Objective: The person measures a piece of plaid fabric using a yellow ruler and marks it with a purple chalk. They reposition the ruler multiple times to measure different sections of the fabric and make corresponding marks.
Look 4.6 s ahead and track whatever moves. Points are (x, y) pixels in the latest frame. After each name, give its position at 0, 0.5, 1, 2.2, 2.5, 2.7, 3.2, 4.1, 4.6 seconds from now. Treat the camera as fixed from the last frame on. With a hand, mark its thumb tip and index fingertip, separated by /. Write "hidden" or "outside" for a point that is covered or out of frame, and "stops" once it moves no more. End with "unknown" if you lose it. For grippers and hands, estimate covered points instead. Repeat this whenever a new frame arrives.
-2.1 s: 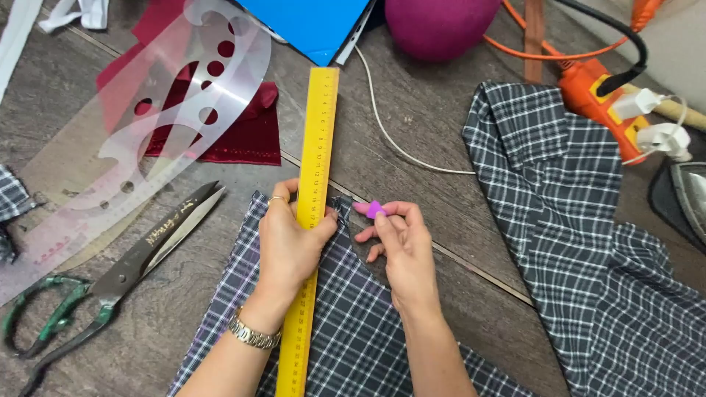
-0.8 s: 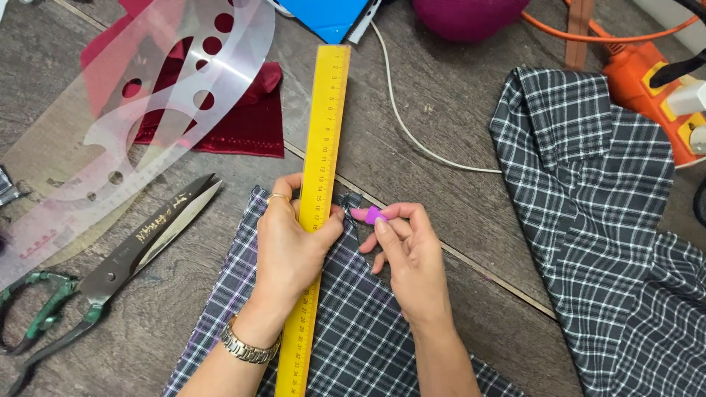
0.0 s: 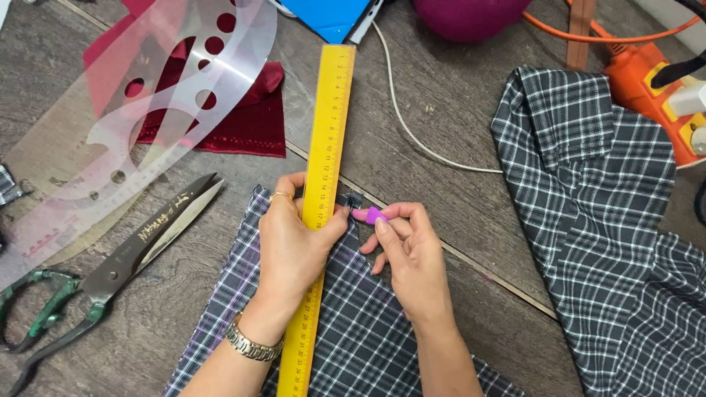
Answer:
yellow ruler: (314, 232) (315, 240) (311, 252) (312, 248) (313, 248) (312, 248) (311, 248) (311, 250) (303, 269)
purple tailor's chalk: (375, 216) (375, 217) (365, 209) (375, 200) (375, 198) (374, 198) (371, 198) (356, 207) (365, 206)
left hand: (346, 211)/(321, 179) (347, 218)/(310, 176) (352, 210)/(310, 176) (357, 219)/(315, 162) (352, 217)/(313, 160) (349, 216)/(310, 159) (351, 217)/(312, 160) (351, 214)/(311, 163) (307, 214)/(303, 202)
right hand: (378, 222)/(379, 221) (380, 222)/(383, 217) (368, 215)/(373, 209) (381, 203)/(384, 197) (379, 201)/(383, 197) (377, 201)/(381, 197) (376, 202)/(381, 196) (360, 210)/(364, 200) (364, 206)/(365, 197)

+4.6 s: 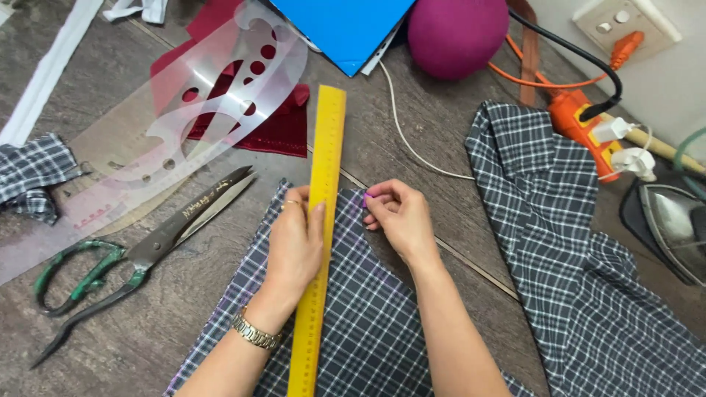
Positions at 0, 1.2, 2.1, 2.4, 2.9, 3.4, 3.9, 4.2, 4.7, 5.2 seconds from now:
yellow ruler: (317, 248) (332, 260) (331, 260) (332, 262) (331, 266) (339, 270) (343, 274) (344, 274) (358, 279) (359, 283)
purple tailor's chalk: (366, 201) (363, 191) (364, 198) (364, 199) (363, 211) (364, 220) (363, 221) (364, 222) (366, 233) (366, 235)
left hand: (323, 202)/(318, 194) (343, 219)/(337, 217) (342, 219)/(336, 216) (344, 218)/(336, 217) (342, 218)/(336, 217) (340, 226)/(334, 227) (344, 228)/(339, 229) (344, 228)/(338, 229) (351, 238)/(344, 240) (351, 236)/(344, 239)
right hand: (366, 201)/(367, 194) (364, 196)/(366, 191) (367, 200)/(369, 194) (365, 199)/(367, 193) (361, 211)/(364, 204) (364, 220)/(365, 212) (363, 222)/(363, 212) (363, 225)/(362, 215) (369, 236)/(366, 228) (370, 238)/(364, 230)

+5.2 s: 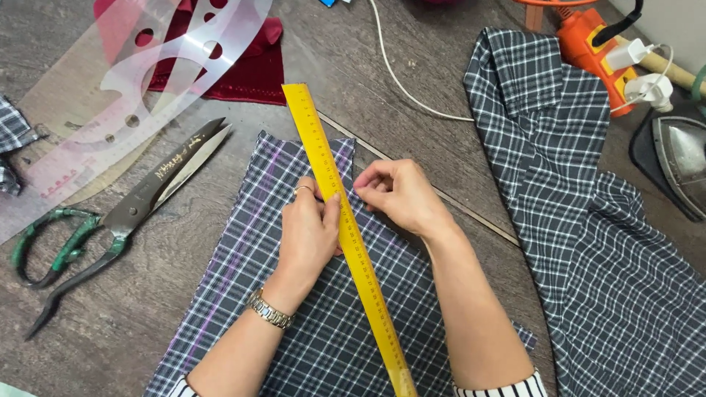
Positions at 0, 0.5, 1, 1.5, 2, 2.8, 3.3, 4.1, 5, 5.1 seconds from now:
yellow ruler: (351, 243) (363, 245) (368, 248) (374, 249) (378, 244) (374, 241) (340, 278) (138, 356) (440, 182) (436, 176)
purple tailor's chalk: (356, 193) (361, 197) (368, 207) (367, 205) (379, 216) (402, 230) (417, 281) (241, 266) (509, 205) (505, 197)
left hand: (340, 195)/(332, 198) (340, 199)/(334, 198) (341, 199)/(333, 200) (342, 202)/(332, 205) (341, 205)/(332, 209) (338, 208)/(330, 212) (283, 255)/(277, 264) (149, 364)/(153, 320) (299, 262)/(316, 216) (327, 268)/(340, 215)
right hand: (360, 195)/(355, 188) (364, 199)/(359, 191) (374, 212)/(367, 208) (371, 209)/(365, 205) (387, 219)/(381, 218) (403, 238)/(399, 238) (428, 289)/(422, 282) (248, 267)/(248, 264) (515, 214)/(517, 213) (512, 206)/(511, 204)

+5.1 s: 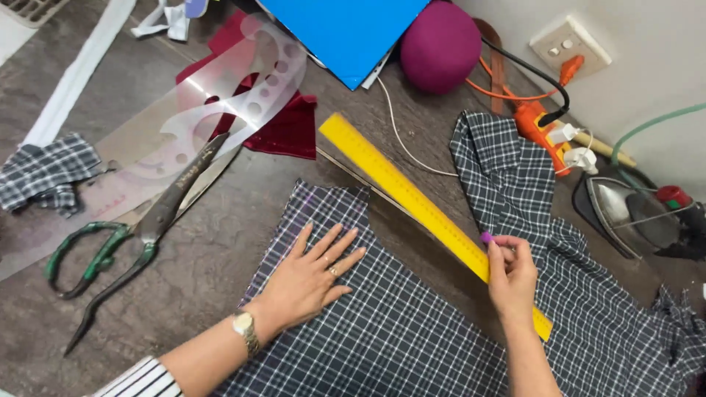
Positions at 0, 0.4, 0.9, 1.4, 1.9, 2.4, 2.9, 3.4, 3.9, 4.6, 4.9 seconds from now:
yellow ruler: (432, 221) (417, 251) (393, 217) (386, 210) stops
purple tailor's chalk: (487, 238) (465, 244) (436, 193) (438, 181) (438, 178) (438, 176) (438, 176) (349, 180) (331, 178) (338, 176) (338, 174)
left hand: (351, 294)/(366, 249) (270, 181)/(264, 146) (297, 224)/(305, 209) (295, 224)/(305, 212) (295, 223)/(307, 212) (296, 222)/(306, 212) (323, 241)/(319, 217) (337, 247)/(346, 217) stops
right hand: (492, 245)/(491, 243) (471, 252)/(471, 247) (442, 198)/(441, 194) (444, 183)/(443, 182) (445, 181)/(444, 179) (445, 179)/(445, 178) (444, 178)/(445, 177) (353, 180)/(352, 179) (332, 181)/(334, 181) (337, 179)/(339, 178) (339, 177)/(341, 177)

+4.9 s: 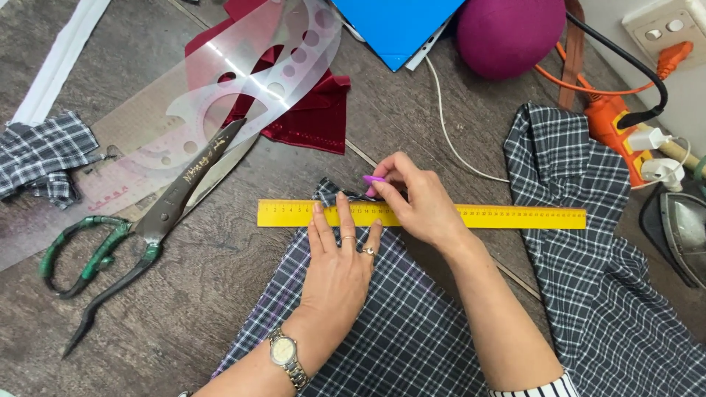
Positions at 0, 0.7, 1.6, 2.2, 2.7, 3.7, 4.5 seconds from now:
yellow ruler: (422, 216) (422, 215) (423, 216) (423, 215) (423, 215) (422, 214) (337, 319)
purple tailor's chalk: (374, 179) (349, 191) (360, 189) (358, 168) (339, 185) (441, 183) (439, 213)
left hand: (367, 259)/(380, 222) (363, 258)/(375, 225) (369, 259)/(388, 224) (366, 256)/(388, 225) (368, 253)/(390, 224) (358, 246)/(375, 228) (276, 354)/(264, 337)
right hand: (375, 183)/(377, 181) (355, 192)/(353, 189) (362, 196)/(358, 194) (362, 168)/(363, 167) (343, 189)/(341, 187) (443, 187)/(441, 184) (444, 221)/(445, 215)

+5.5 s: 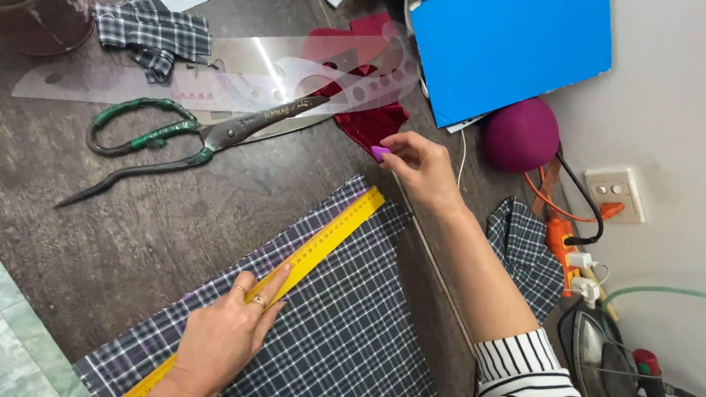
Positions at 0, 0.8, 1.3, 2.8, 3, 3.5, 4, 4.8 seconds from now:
yellow ruler: (245, 303) (244, 307) (245, 307) (215, 320) (214, 321) (221, 315) (231, 307) (218, 320)
purple tailor's chalk: (379, 152) (372, 197) (373, 197) (305, 209) (301, 218) (313, 202) (344, 169) (334, 189)
left hand: (281, 309)/(285, 264) (280, 307)/(285, 264) (276, 304)/(284, 264) (348, 260)/(349, 244) (350, 262)/(350, 248) (351, 260)/(349, 244) (347, 261)/(351, 242) (350, 268)/(351, 247)
right hand: (379, 156)/(380, 146) (378, 203)/(376, 195) (377, 204)/(376, 197) (310, 209)/(304, 208) (308, 221)/(301, 223) (325, 208)/(317, 215) (349, 173)/(346, 170) (338, 193)/(339, 188)

